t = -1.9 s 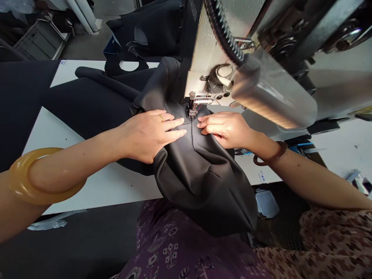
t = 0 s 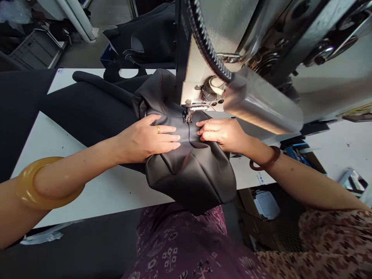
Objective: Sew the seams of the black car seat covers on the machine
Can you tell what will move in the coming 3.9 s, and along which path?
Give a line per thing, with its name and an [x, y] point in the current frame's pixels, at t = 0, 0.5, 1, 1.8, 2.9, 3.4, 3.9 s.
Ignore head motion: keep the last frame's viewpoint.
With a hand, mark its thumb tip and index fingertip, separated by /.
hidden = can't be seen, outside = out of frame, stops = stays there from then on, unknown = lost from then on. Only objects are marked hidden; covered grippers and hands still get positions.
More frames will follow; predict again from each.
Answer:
black car seat cover: [154, 132] [152, 132] [146, 130] [143, 126] [146, 124] [146, 130] [133, 131]
left hand: [159, 144]/[177, 151] [148, 119]/[163, 100] [172, 171]/[177, 160] [157, 159]/[181, 151] [155, 149]/[170, 146] [156, 124]/[168, 114] [166, 153]/[169, 138]
right hand: [203, 139]/[203, 144] [206, 152]/[191, 152] [207, 165]/[192, 155] [207, 171]/[192, 166] unknown

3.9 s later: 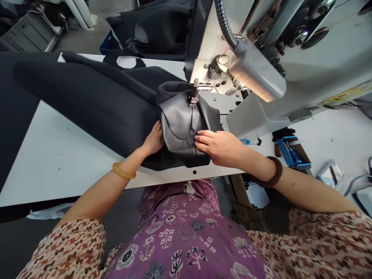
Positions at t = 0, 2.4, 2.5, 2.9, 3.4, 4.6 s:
black car seat cover: [139, 112] [148, 121] [148, 120] [147, 120] [135, 132] [135, 134]
right hand: [209, 149]/[199, 149] [207, 117]/[202, 120] [207, 116]/[201, 118] unknown

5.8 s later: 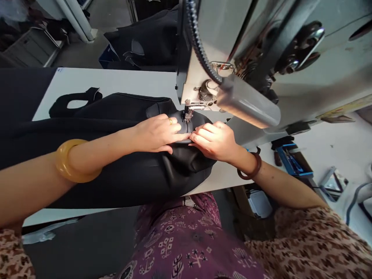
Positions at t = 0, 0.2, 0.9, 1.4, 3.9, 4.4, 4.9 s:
black car seat cover: [128, 155] [129, 154] [125, 154] [126, 153] hidden [146, 141] [130, 168]
left hand: [174, 149]/[186, 137] [178, 138]/[181, 138] unknown
right hand: [189, 142]/[194, 138] [184, 135]/[188, 134] [193, 134]/[192, 126] [186, 140]/[188, 133] unknown

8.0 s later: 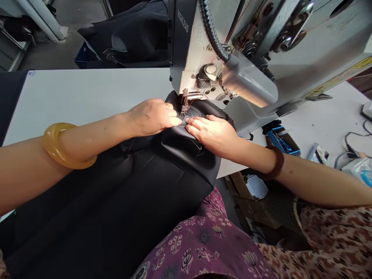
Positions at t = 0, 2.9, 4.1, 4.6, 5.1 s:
black car seat cover: [134, 190] [148, 180] [143, 185] [148, 180] [149, 180]
right hand: [197, 130]/[190, 130] [195, 124]/[188, 122] [182, 131]/[185, 125] [190, 132]/[186, 127] [188, 132]/[188, 126]

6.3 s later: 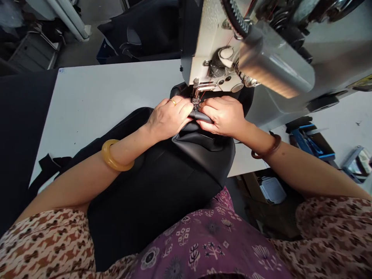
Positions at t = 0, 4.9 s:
black car seat cover: [160, 174] [175, 179]
left hand: [191, 118]/[187, 110] [204, 144]/[195, 131]
right hand: [195, 121]/[201, 115] [204, 133]/[193, 135]

